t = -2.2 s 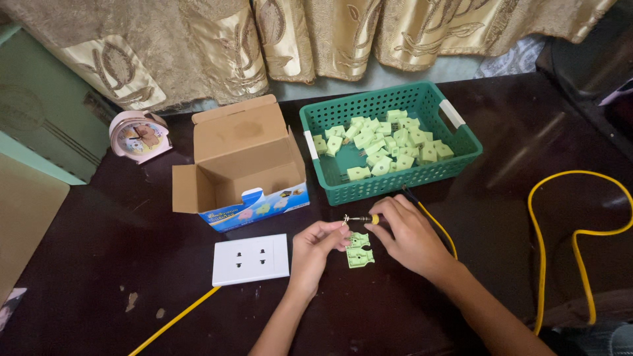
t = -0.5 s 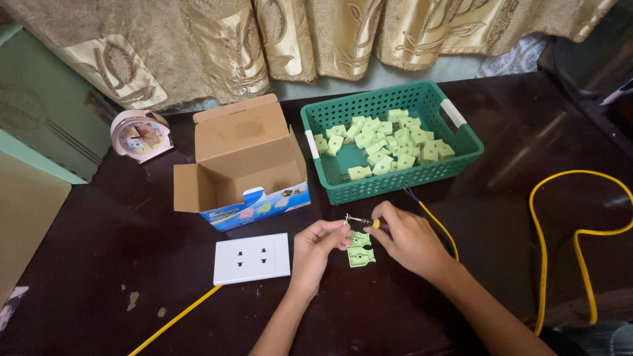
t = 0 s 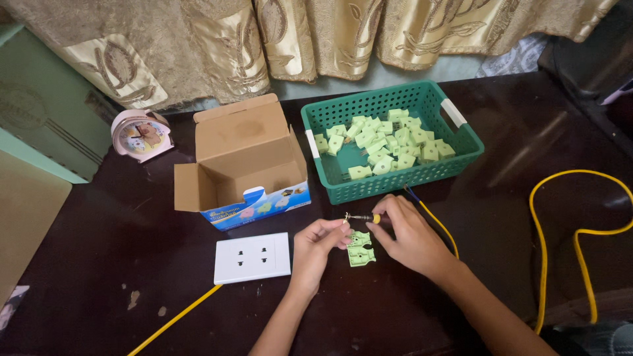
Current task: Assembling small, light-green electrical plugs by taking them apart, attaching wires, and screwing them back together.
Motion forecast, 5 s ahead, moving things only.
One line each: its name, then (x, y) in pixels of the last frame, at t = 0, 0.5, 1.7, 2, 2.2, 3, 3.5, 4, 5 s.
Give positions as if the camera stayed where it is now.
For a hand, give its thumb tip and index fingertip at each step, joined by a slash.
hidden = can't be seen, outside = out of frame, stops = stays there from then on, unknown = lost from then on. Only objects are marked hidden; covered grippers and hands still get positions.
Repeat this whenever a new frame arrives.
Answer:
red and yellow screwdriver: (379, 219) (427, 194) (442, 202) stops
small metal plug prong: (346, 218) (346, 216) (350, 222) (350, 220) (351, 222) (350, 225) (344, 232) stops
left hand: (346, 227)/(348, 225) (343, 226)/(344, 223) (348, 230)/(343, 227) (344, 225)/(340, 218) (345, 227)/(339, 217) (341, 228)/(342, 223) (325, 234)/(327, 237) (333, 225)/(332, 229) (335, 224)/(333, 228)
right hand: (371, 226)/(378, 219) (415, 202)/(422, 196) (418, 206)/(425, 205) (387, 213)/(392, 219) (374, 216)/(380, 229) (373, 223)/(383, 231) (368, 229)/(379, 238) (374, 229)/(376, 235) (372, 235)/(375, 240)

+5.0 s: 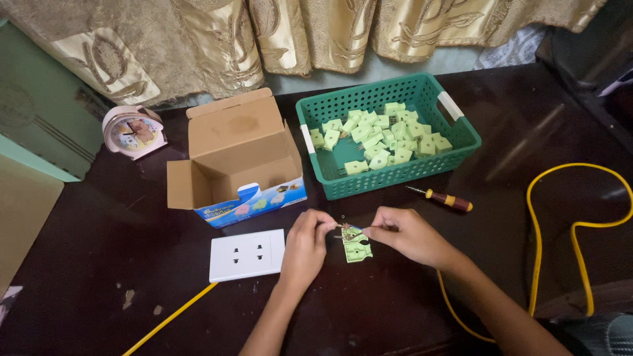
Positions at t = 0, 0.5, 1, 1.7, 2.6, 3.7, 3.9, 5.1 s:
light-green plug cover half: (358, 252) (358, 252) (358, 252) (358, 252) (360, 252) (353, 266) (355, 265) (355, 232)
left hand: (332, 222)/(330, 225) (333, 228)/(335, 235) (333, 235)/(338, 241) (336, 240)/(337, 246) (342, 246)/(344, 246) (346, 276)/(345, 258) (348, 273)/(347, 257) (352, 243)/(357, 224)

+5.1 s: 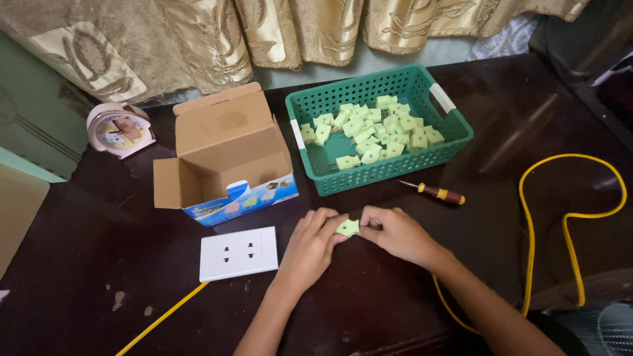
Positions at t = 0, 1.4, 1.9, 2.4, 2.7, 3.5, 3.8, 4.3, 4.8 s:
light-green plug base half: (348, 230) (351, 234) (355, 216) (357, 209) (357, 210) (347, 215) (342, 217) (338, 217) (337, 218)
light-green plug cover half: (347, 227) (351, 230) (356, 212) (358, 206) (358, 207) (346, 217) (341, 218) stops
left hand: (344, 238)/(349, 219) (345, 238)/(347, 223) (337, 225)/(329, 199) (346, 235)/(336, 214) (337, 228)/(331, 217) (338, 221)/(333, 220) (341, 223)/(331, 218) (339, 220)/(329, 214) (343, 224)/(331, 211)
right hand: (361, 231)/(364, 231) (355, 236)/(360, 228) (358, 222)/(366, 219) (362, 218)/(368, 215) (362, 219)/(368, 215) (349, 226)/(351, 230) (349, 229)/(348, 235) (349, 230)/(347, 236) (344, 229)/(342, 239)

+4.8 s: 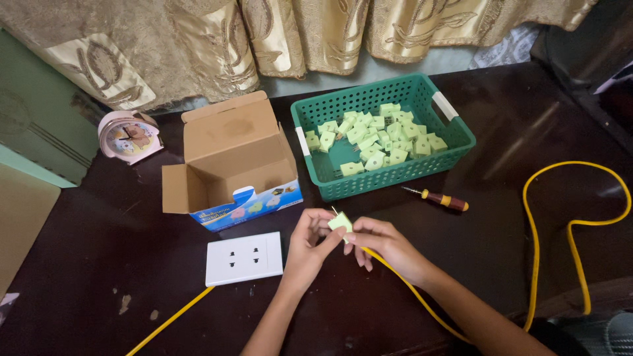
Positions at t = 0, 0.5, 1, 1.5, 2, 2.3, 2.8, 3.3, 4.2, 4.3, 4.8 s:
yellow electrical cable: (536, 246) (535, 245) (534, 244) (534, 245) (533, 245) (530, 245) (529, 245) (521, 245) stops
light-green plug base half: (340, 223) (341, 221) (339, 223) (341, 228) (345, 213) (346, 203) (337, 209) (316, 214) (322, 226) (322, 227) (327, 227)
light-green plug cover half: (340, 225) (341, 223) (339, 225) (341, 229) (345, 215) (346, 205) (341, 208) (319, 214) (324, 225) stops
left hand: (346, 229)/(334, 216) (348, 236)/(337, 213) (346, 233)/(336, 216) (337, 222)/(332, 217) (346, 229)/(346, 208) (359, 238)/(349, 205) (331, 226)/(337, 209) (325, 227)/(323, 214) (325, 233)/(327, 223) (324, 234)/(327, 223) (328, 236)/(331, 226)
right hand: (347, 234)/(345, 244) (350, 231)/(345, 240) (346, 237)/(344, 244) (347, 238)/(344, 246) (350, 224)/(345, 232) (352, 219)/(345, 220) (341, 238)/(343, 196) (329, 252)/(325, 211) (342, 223)/(342, 224) (341, 220)/(338, 218) (332, 229)/(335, 228)

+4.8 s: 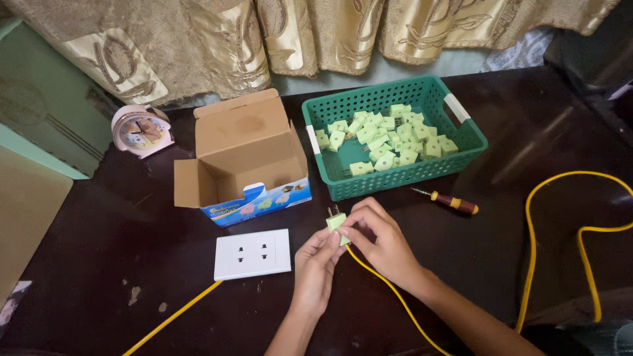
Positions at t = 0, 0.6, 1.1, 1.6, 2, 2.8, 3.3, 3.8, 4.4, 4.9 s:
red and yellow screwdriver: (448, 201) (446, 199) (391, 216) (372, 234) stops
right hand: (342, 229)/(345, 228) (408, 197)/(414, 186) (389, 218)/(390, 220) (359, 241)/(367, 239) (360, 236)/(362, 238) (353, 241)/(351, 237) (355, 247)/(364, 242) (352, 255)/(362, 232) (358, 234)/(373, 243) (356, 250)/(371, 238)

